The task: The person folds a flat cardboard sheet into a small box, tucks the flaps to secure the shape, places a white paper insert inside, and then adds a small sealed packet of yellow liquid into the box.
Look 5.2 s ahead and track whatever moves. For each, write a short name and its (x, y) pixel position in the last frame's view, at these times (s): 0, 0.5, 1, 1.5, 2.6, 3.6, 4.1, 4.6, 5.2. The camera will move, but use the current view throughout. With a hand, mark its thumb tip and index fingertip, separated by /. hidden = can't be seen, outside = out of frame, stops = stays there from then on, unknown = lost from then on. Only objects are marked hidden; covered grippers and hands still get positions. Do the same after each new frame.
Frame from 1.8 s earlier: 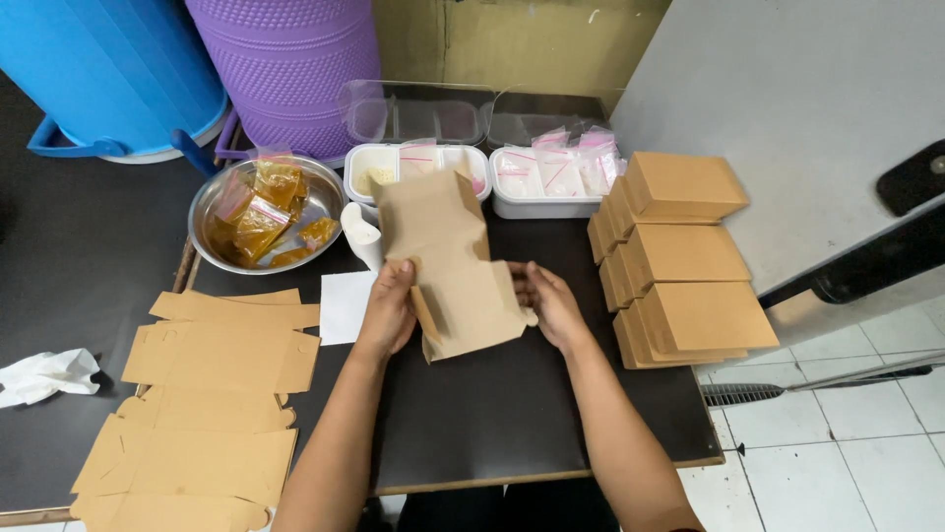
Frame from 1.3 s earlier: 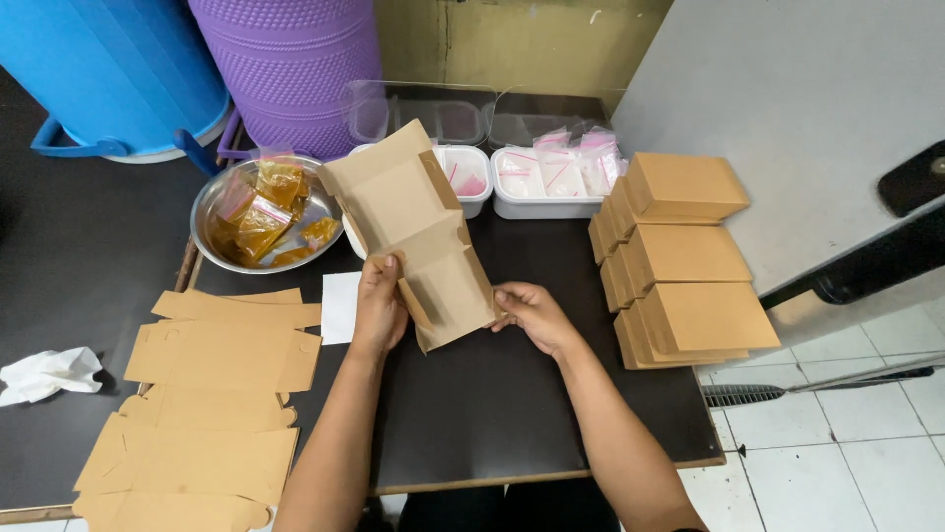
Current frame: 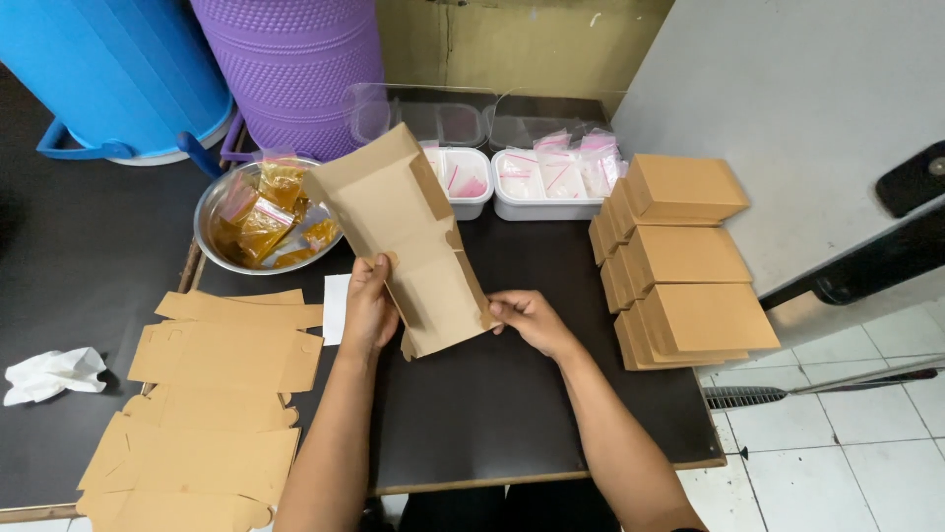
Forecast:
brown cardboard folding box: (408, 245) (411, 245) (431, 255) (495, 305) (483, 331) (496, 332) stops
left hand: (380, 256)/(384, 256) (383, 256)/(389, 255) (404, 261)/(410, 258) (472, 294)/(466, 267) (505, 256)/(498, 215) (516, 280)/(504, 252) (516, 283)/(501, 251) (508, 280)/(485, 246) (502, 285)/(481, 243)
right hand: (488, 305)/(481, 307) (487, 308)/(477, 312) (533, 275)/(512, 252) (528, 275)/(544, 243) (525, 274)/(521, 249) (528, 269)/(527, 265) (524, 275)/(521, 274) (514, 281)/(517, 266) (505, 295)/(516, 270)

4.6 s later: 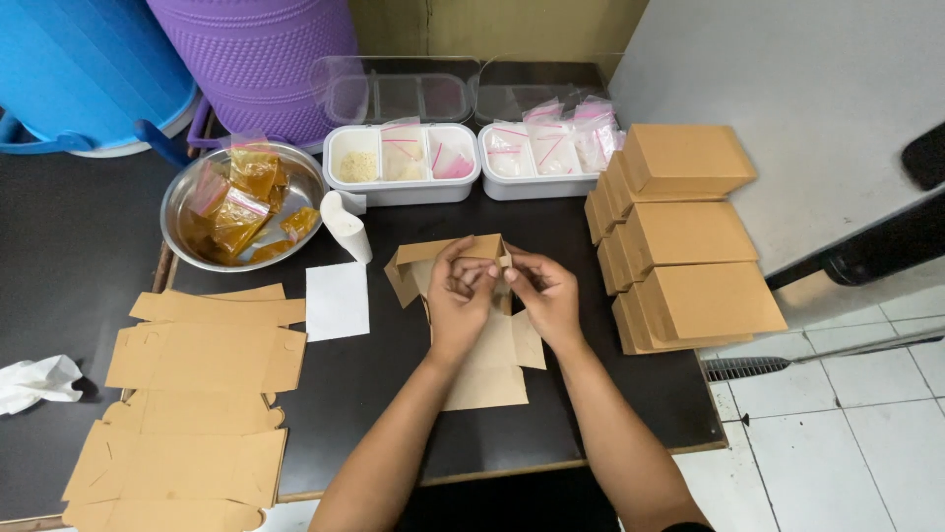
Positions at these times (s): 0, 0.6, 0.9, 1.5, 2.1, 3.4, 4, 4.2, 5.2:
brown cardboard folding box: (481, 325) (480, 329) (472, 327) (497, 287) (454, 267) (427, 270) (429, 273) (430, 273) (422, 283)
left hand: (494, 270)/(468, 234) (487, 275)/(462, 232) (482, 276)/(470, 233) (542, 320)/(535, 263) (461, 263)/(483, 247) (497, 273)/(494, 272) (502, 279)/(497, 272) (500, 279)/(499, 272) (495, 275)/(481, 265)
right hand: (501, 270)/(503, 253) (491, 286)/(502, 258) (491, 290)/(499, 259) (562, 251)/(562, 246) (540, 270)/(553, 241) (502, 270)/(504, 271) (506, 278)/(506, 280) (505, 279)/(506, 281) (498, 276)/(496, 272)

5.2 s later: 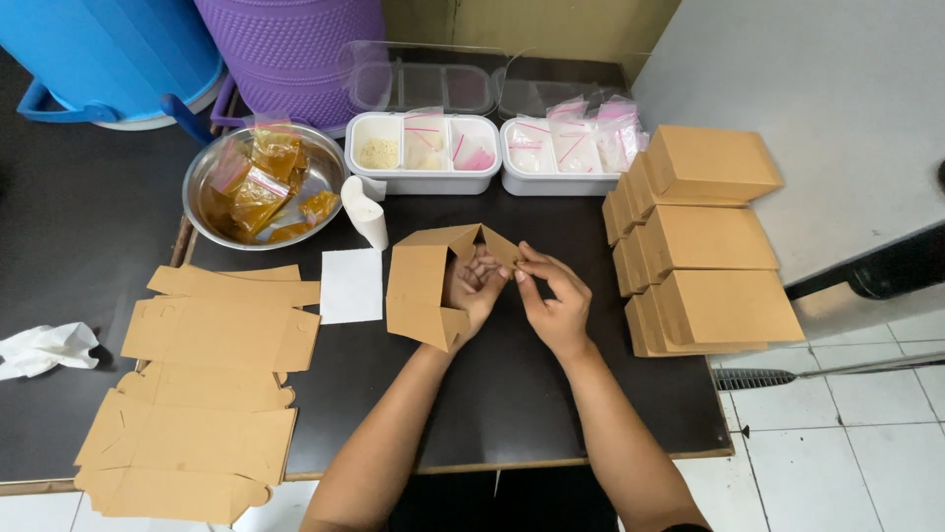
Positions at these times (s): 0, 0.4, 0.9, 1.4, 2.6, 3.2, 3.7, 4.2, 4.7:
brown cardboard folding box: (440, 272) (442, 275) (446, 260) (476, 225) (455, 237) (475, 242) stops
left hand: (513, 268)/(499, 258) (524, 256)/(521, 269) (499, 274)/(488, 260) (514, 271)/(518, 260) (481, 249)/(480, 265) (502, 265)/(494, 277) (502, 276)/(495, 274) (504, 277)/(500, 283) (495, 276)/(487, 273)
right hand: (518, 269)/(516, 265) (509, 281)/(516, 261) (509, 281)/(520, 265) (530, 274)/(541, 258) (501, 286)/(520, 245) (503, 279)/(505, 264) (510, 279)/(521, 276) (514, 276)/(526, 273) (526, 265)/(530, 265)

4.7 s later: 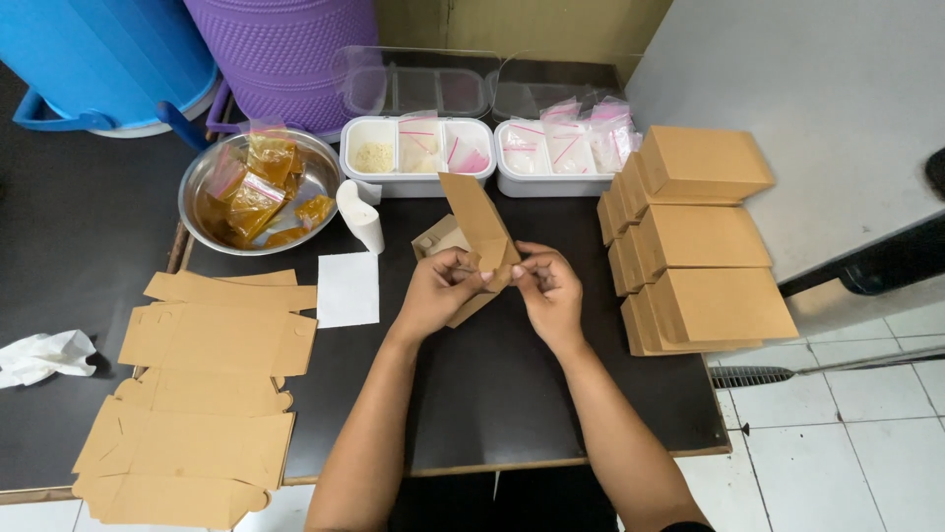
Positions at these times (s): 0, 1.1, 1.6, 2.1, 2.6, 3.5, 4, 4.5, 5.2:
left hand: (489, 277)/(480, 274) (478, 271)/(487, 265) (503, 280)/(503, 281) (499, 276)/(498, 278) (501, 276)/(493, 272) (500, 279)/(490, 277) (506, 292)/(506, 297) (508, 274)/(513, 247) (485, 262)/(476, 247)
right hand: (519, 266)/(523, 266) (523, 269)/(527, 265) (509, 270)/(518, 276) (522, 267)/(531, 276) (521, 263)/(529, 267) (514, 274)/(524, 265) (524, 259)/(546, 226) (506, 279)/(548, 230) (532, 275)/(530, 263)

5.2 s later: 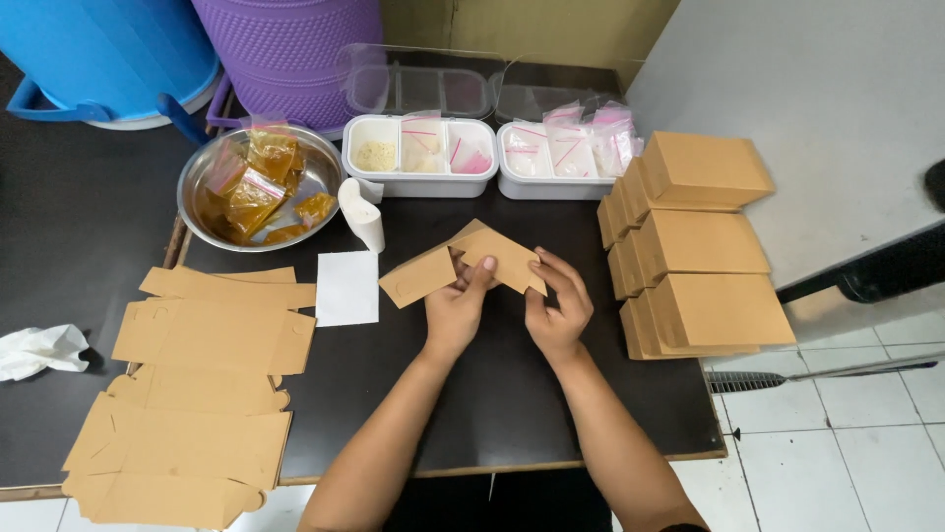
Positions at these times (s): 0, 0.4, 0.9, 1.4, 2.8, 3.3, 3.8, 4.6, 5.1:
left hand: (486, 263)/(477, 248) (498, 243)/(495, 264) (502, 248)/(491, 261) (462, 245)/(468, 266) (492, 260)/(498, 248) (497, 259)/(505, 257) (501, 263)/(509, 262) (505, 267)/(492, 258) (516, 281)/(506, 251)
right hand: (532, 277)/(532, 265) (550, 276)/(546, 265) (499, 285)/(514, 262) (536, 270)/(523, 271) (508, 274)/(524, 280) (512, 273)/(529, 279) (522, 265)/(526, 269) (530, 260)/(525, 268) (522, 268)/(528, 274)

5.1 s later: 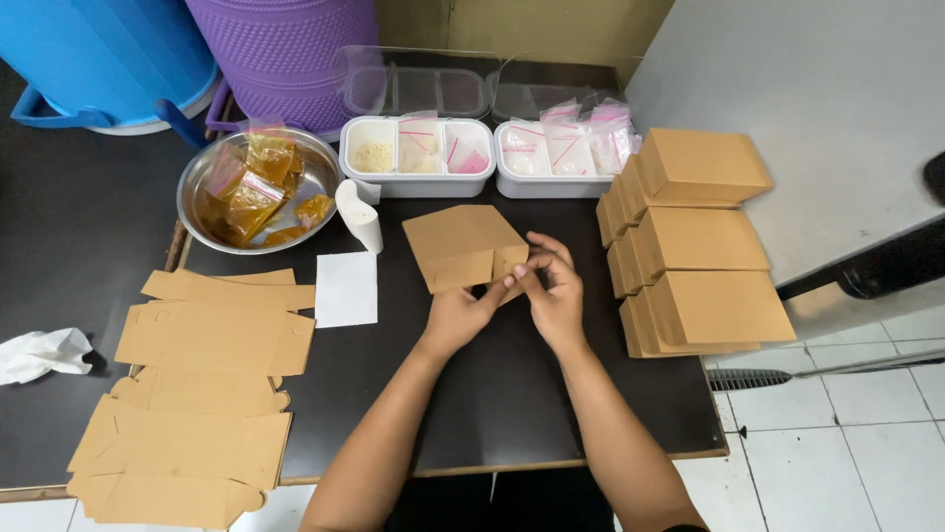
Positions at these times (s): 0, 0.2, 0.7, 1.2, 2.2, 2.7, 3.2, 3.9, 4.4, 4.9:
brown cardboard folding box: (465, 248) (479, 250) (481, 251) (481, 248) (463, 241) (481, 230) (459, 212) stops
white square paper insert: (345, 290) (345, 290) (345, 290) (345, 290) (345, 290) (345, 290) (345, 290) (345, 290) (344, 288) (379, 304)
left hand: (511, 279)/(500, 249) (513, 272)/(515, 269) (511, 269)/(513, 271) (502, 278)/(508, 277) (502, 292)/(499, 275) (445, 253)/(428, 231) (429, 243)/(408, 227) (393, 325)/(383, 298) (300, 326)/(278, 306) (372, 320)/(331, 277)
right hand: (517, 266)/(523, 272) (524, 260)/(532, 268) (524, 261)/(535, 270) (524, 258)/(533, 250) (505, 276)/(518, 237) (529, 228)/(528, 220) (499, 203)/(501, 197) (452, 308)/(450, 316) (356, 325)/(358, 320) (407, 297)/(401, 298)

